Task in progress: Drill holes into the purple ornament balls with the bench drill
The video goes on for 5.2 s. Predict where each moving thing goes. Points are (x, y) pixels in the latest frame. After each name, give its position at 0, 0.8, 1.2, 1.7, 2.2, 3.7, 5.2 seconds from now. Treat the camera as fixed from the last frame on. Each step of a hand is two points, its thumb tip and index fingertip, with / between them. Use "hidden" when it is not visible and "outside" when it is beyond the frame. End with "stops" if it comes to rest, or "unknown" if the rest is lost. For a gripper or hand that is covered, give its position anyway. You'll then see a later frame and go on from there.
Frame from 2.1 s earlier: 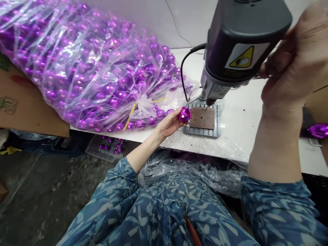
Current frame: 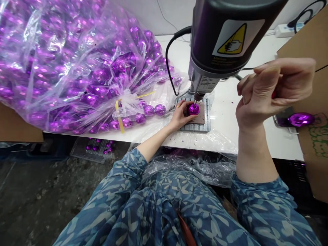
purple ornament ball: (194, 109) (194, 109) (192, 108) (178, 158) hidden hidden hidden
purple ornament ball: hidden hidden hidden hidden hidden (166, 83) (184, 123)
drill feed lever with red knob: (240, 79) (236, 82) (246, 68) (248, 64) (250, 61) (264, 40) (245, 69)
left hand: (197, 116)/(194, 104) (197, 116)/(193, 104) (198, 114)/(193, 103) (178, 163)/(182, 162) (180, 157)/(180, 158) (170, 92)/(171, 82) (181, 118)/(183, 114)
right hand: (274, 67)/(255, 74) (245, 101)/(235, 93) outside/(274, 30) unknown

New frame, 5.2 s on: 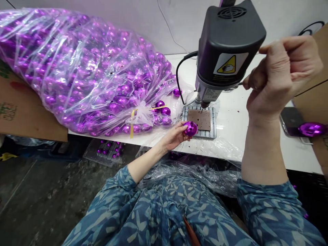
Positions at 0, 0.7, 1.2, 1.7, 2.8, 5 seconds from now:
purple ornament ball: (191, 128) (189, 117) (191, 113) hidden (199, 117) hidden
left hand: (188, 124)/(190, 121) (188, 114)/(188, 114) (193, 114)/(189, 110) unknown
right hand: (286, 41)/(260, 54) (275, 42)/(259, 56) (276, 43)/(259, 56) (276, 42)/(261, 54) (267, 69)/(253, 72) unknown

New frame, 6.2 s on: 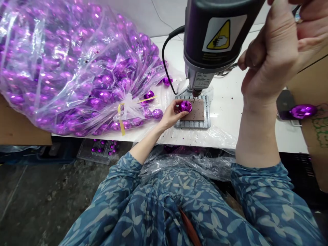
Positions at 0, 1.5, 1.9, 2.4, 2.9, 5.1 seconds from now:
purple ornament ball: (186, 107) (192, 107) (192, 107) (193, 106) (193, 107) hidden
purple ornament ball: (149, 96) (149, 96) (149, 96) (149, 96) (149, 96) (170, 97)
drill feed lever with red knob: (234, 66) (238, 60) (238, 60) (232, 69) (232, 71) hidden
left hand: (188, 112)/(184, 101) (195, 113)/(192, 100) (196, 114)/(192, 101) (196, 113)/(192, 100) (195, 113)/(192, 101) (175, 103)/(169, 88)
right hand: outside outside/(293, 1) outside/(290, 9) (261, 41)/(251, 42) (250, 66)/(249, 61) unknown

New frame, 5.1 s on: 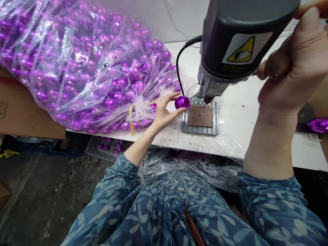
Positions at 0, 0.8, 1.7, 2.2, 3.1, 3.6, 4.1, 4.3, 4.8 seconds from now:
purple ornament ball: (182, 103) (199, 110) (203, 113) (203, 113) (198, 121) hidden hidden hidden hidden
purple ornament ball: (179, 86) (179, 86) (179, 86) (179, 86) (179, 86) (179, 86) (180, 84) (180, 83) (175, 105)
drill feed lever with red knob: hidden (256, 75) (251, 80) (250, 83) (256, 75) (256, 73) (257, 71) (258, 71) (255, 78)
left hand: (185, 108)/(180, 94) (198, 112)/(194, 104) (203, 119)/(202, 107) (203, 119)/(201, 107) (202, 130)/(197, 118) (185, 145)/(189, 141) unknown

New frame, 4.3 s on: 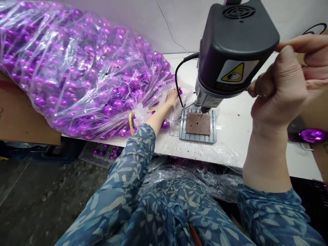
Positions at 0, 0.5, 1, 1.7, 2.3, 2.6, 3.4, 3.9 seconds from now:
purple ornament ball: (178, 92) (173, 114) (188, 127) (196, 118) (198, 121) stops
drill feed lever with red knob: (248, 90) (245, 95) (248, 96) (247, 95) (248, 95) (246, 89) (247, 93) (243, 98)
left hand: (181, 94)/(181, 92) (177, 118)/(172, 107) (188, 124)/(187, 119) (196, 123)/(193, 112) (198, 125)/(198, 114) (201, 126)/(199, 114) stops
right hand: (284, 48)/(272, 51) (291, 42)/(259, 51) (287, 55)/(275, 54) (287, 47)/(276, 54) (284, 45)/(274, 52) (274, 26)/(273, 38) (284, 33)/(272, 44) (268, 85)/(258, 81)

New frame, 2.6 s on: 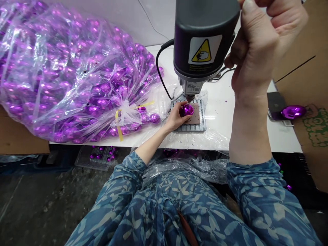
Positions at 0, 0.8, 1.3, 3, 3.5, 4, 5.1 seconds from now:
purple ornament ball: hidden hidden hidden hidden (145, 90) (160, 101) hidden
drill feed lever with red knob: (223, 68) (221, 71) (218, 77) hidden hidden (223, 66) (222, 71)
left hand: (191, 116)/(188, 103) (191, 117)/(189, 105) (191, 117)/(190, 105) (181, 163)/(184, 155) (146, 95)/(149, 91) (161, 101)/(160, 95) unknown
right hand: outside/(240, 8) outside/(238, 14) (237, 59)/(230, 57) unknown

